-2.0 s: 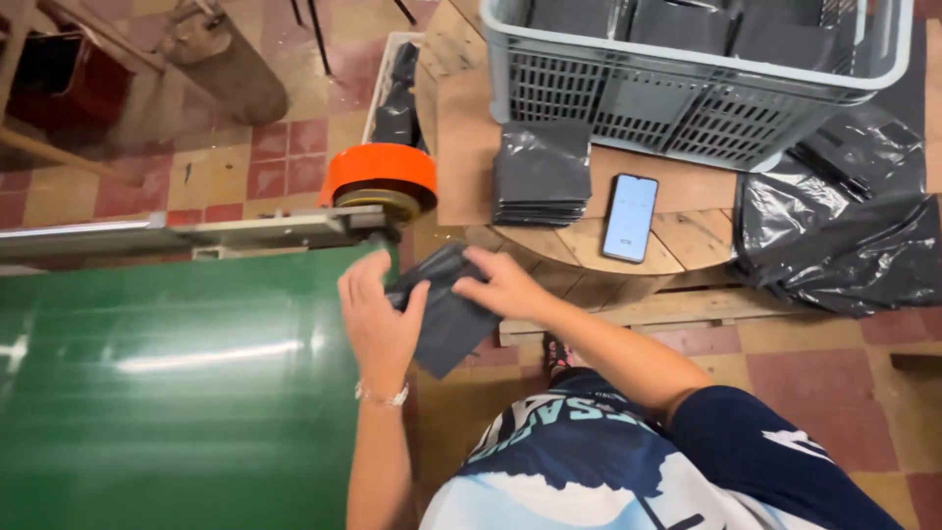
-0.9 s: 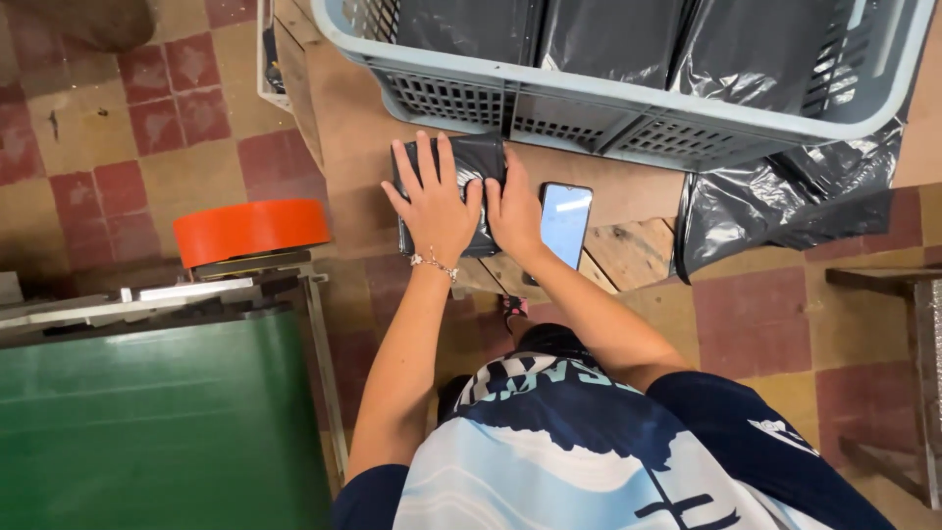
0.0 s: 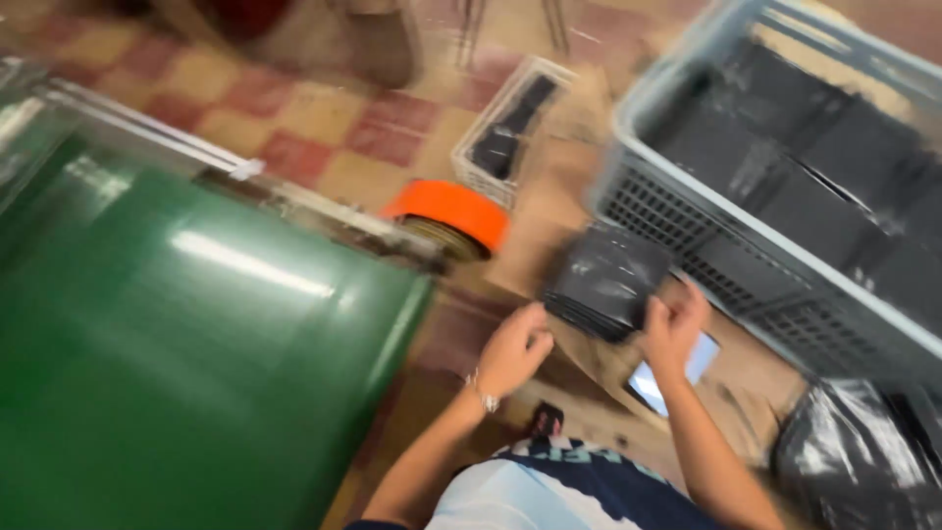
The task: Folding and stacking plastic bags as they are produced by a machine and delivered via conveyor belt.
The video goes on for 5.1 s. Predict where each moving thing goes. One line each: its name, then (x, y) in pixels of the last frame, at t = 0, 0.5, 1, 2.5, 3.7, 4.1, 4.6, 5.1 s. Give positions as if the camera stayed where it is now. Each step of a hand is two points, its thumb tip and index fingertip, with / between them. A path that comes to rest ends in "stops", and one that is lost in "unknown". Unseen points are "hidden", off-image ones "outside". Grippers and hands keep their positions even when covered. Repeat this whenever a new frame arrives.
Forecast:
black plastic bag: hidden outside outside (158, 406) (216, 375) (199, 382) (163, 430) (222, 390)
left hand: (552, 335)/(548, 316) (344, 502)/(352, 492) outside (329, 492)/(285, 478) (121, 404)/(117, 409) (119, 401)/(91, 413) (91, 490)/(136, 443) (84, 465)/(128, 426)
right hand: (653, 300)/(685, 282) (396, 386)/(391, 362) (285, 439)/(276, 428) (339, 358)/(360, 338) (199, 283)/(223, 281) (208, 310)/(198, 288) (230, 347)/(218, 355) (230, 311)/(223, 300)

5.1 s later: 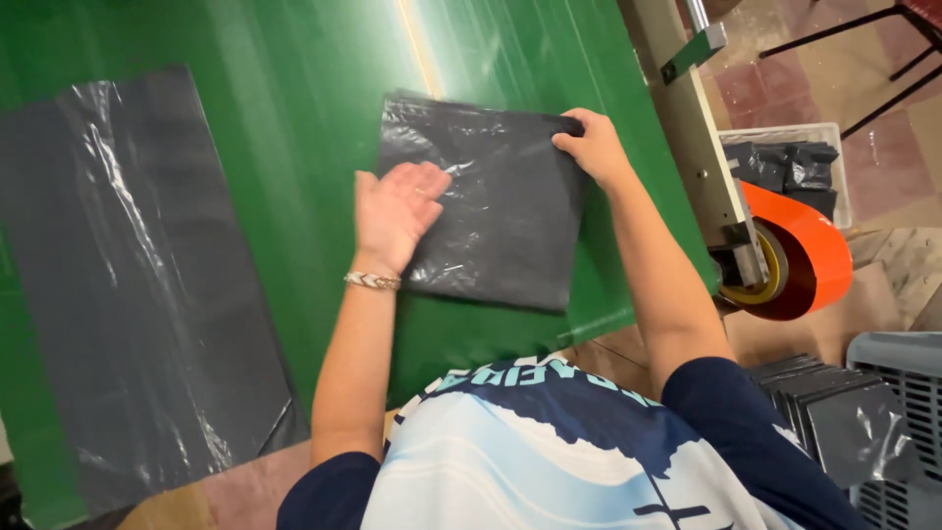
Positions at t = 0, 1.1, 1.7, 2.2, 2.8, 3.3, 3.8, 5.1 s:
black plastic bag: (483, 203) (489, 225) (492, 225) (532, 243) stops
black plastic bag: (141, 287) (141, 287) (141, 287) (141, 287) (141, 287) (162, 274) (140, 229) (194, 227)
left hand: (366, 171)/(419, 170) (471, 229)/(458, 190) (436, 270)/(429, 275) (496, 222)/(475, 234) (378, 403)/(318, 365) (254, 442)/(248, 429) outside/(0, 383) outside/(19, 227)
right hand: (553, 144)/(555, 127) (500, 251)/(509, 206) (466, 285)/(465, 235) (555, 266)/(545, 259) (451, 359)/(436, 332) (263, 450)/(226, 425) (178, 303)/(169, 295) (195, 239)/(166, 239)

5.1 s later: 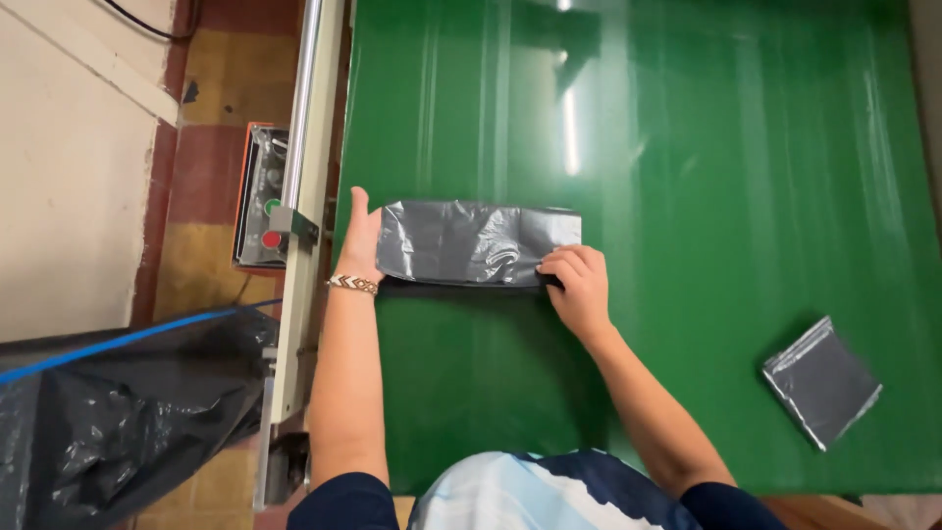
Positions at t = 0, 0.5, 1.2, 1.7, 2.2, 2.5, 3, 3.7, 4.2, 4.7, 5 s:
black plastic bag: (478, 246) (481, 247) (523, 293) (531, 292) (786, 369) (836, 376) (811, 371) (755, 451) (640, 445) (757, 517) outside
left hand: (352, 199)/(392, 209) (421, 284)/(415, 286) (484, 264)/(486, 293) (520, 278)/(508, 268) (778, 354)/(752, 337) (835, 350)/(808, 341) (808, 349)/(789, 322) (753, 421)/(747, 376) (583, 434)/(573, 401) (703, 512)/(689, 517) outside
right hand: (546, 273)/(540, 268) (550, 291)/(538, 277) (546, 335)/(538, 334) (554, 316)/(551, 317) (831, 406)/(893, 396) (872, 405)/(934, 394) (851, 401)/(905, 384) (780, 438)/(784, 434) (674, 437)/(673, 440) (769, 513)/(762, 497) outside

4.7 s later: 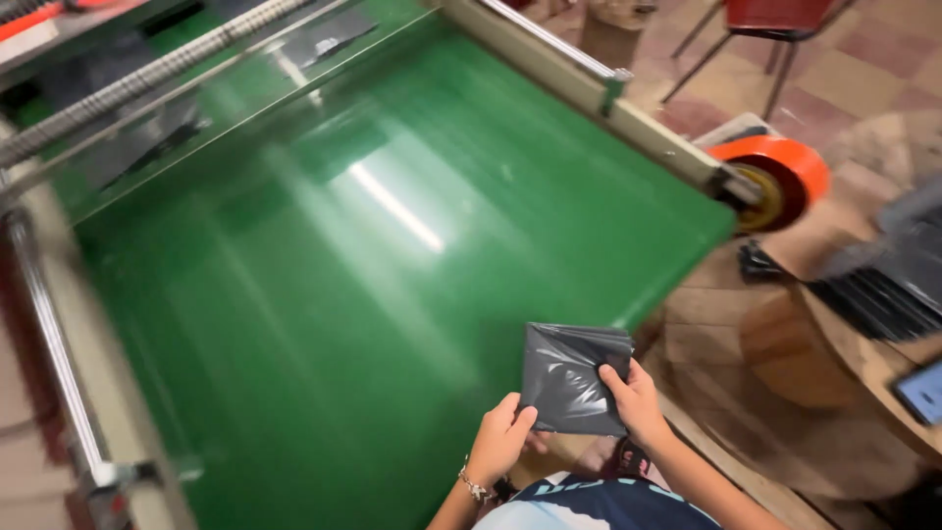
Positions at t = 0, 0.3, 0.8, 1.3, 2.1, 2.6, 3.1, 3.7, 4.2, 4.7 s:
black plastic bag: (575, 378) (715, 366) outside (925, 270) hidden hidden hidden (903, 261) stops
black plastic bag: (306, 32) (306, 32) (306, 32) (306, 32) (306, 32) (306, 32) (306, 32) (306, 32) (474, 204) (510, 234)
left hand: (533, 409)/(529, 422) (674, 394)/(670, 411) (805, 395)/(806, 403) (768, 392)/(772, 401) (407, 451)/(415, 448) (333, 490)/(337, 486) (410, 430)/(412, 426) (544, 384)/(532, 368) (586, 369)/(570, 314) (600, 357)/(577, 322)
right hand: (604, 366)/(601, 359) (756, 363)/(745, 357) outside outside (488, 371)/(486, 335) (453, 395)/(443, 377) (524, 321)/(526, 304) (608, 266)/(620, 247) (603, 236)/(627, 214) (633, 262)/(654, 255)

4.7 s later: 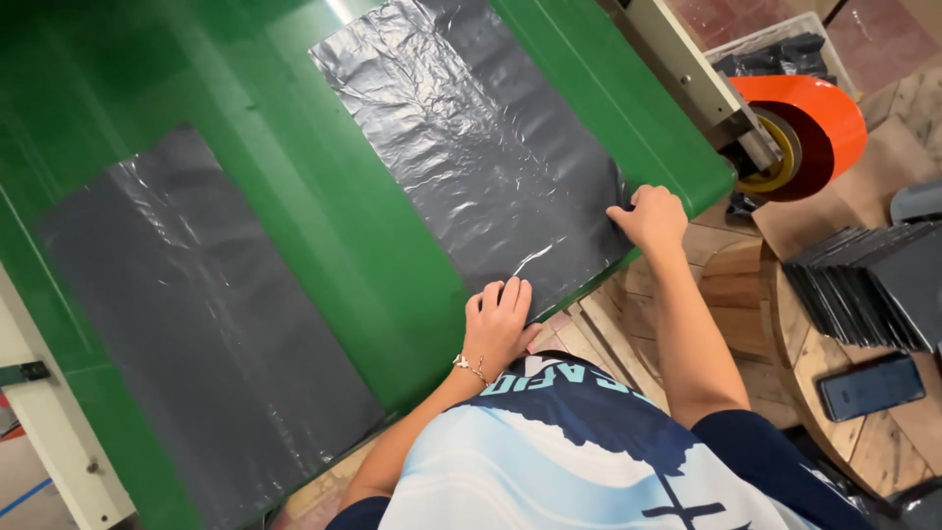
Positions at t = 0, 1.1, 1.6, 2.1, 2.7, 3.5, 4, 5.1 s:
black plastic bag: (474, 155) (467, 148) (462, 134) (462, 159) (483, 169) (514, 171) (531, 173) (508, 178)
black plastic bag: (209, 331) (209, 331) (209, 331) (209, 331) (209, 331) (209, 331) (209, 331) (122, 338)
left hand: (543, 321)/(526, 282) (367, 128)/(362, 138) (370, 113)/(352, 104) (340, 160)/(397, 151) (470, 186)/(445, 155) (500, 213)/(495, 220) (498, 168)/(479, 174) (228, 468)/(224, 468)
right hand: (610, 212)/(636, 207) (530, 67)/(507, 65) (479, 70)/(480, 33) (518, 106)/(513, 101) (472, 187)/(465, 146) (501, 258)/(484, 236) (560, 201)/(553, 195) (358, 386)/(325, 381)

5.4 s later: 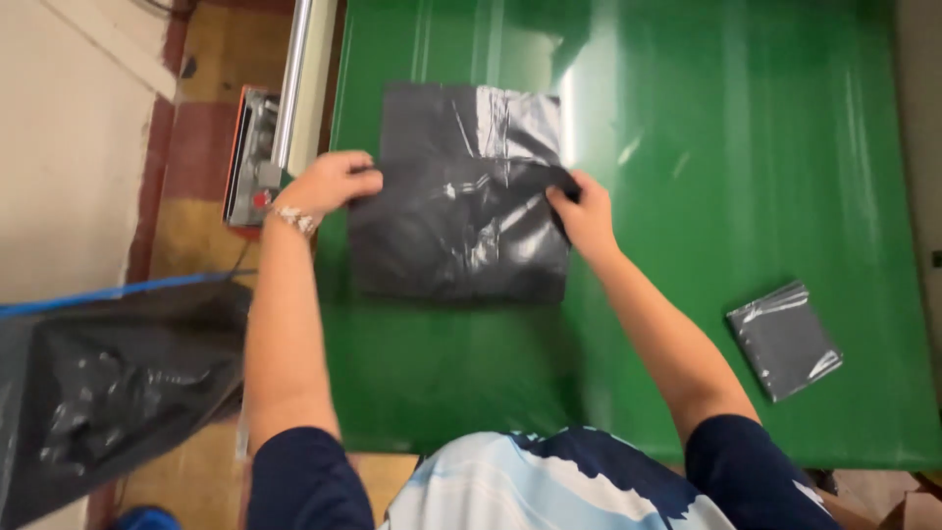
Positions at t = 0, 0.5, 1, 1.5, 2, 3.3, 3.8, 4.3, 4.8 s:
black plastic bag: (464, 199) (475, 182) (469, 180) (461, 220) (493, 244) (510, 253) (506, 254) (498, 243) (489, 242)
left hand: (381, 182)/(375, 179) (409, 87)/(396, 89) (380, 108)/(435, 143) (407, 232)/(383, 195) (471, 308)/(461, 306) (302, 204)/(258, 186) (314, 209)/(265, 187) (311, 200)/(273, 192) (498, 228)/(473, 211)
right hand: (553, 191)/(558, 191) (530, 116)/(548, 82) (531, 128)/(536, 118) (530, 248)/(522, 242) (461, 318)/(450, 300) (535, 276)/(539, 281) (535, 276)/(529, 272) (527, 270)/(522, 268) (523, 270)/(518, 270)

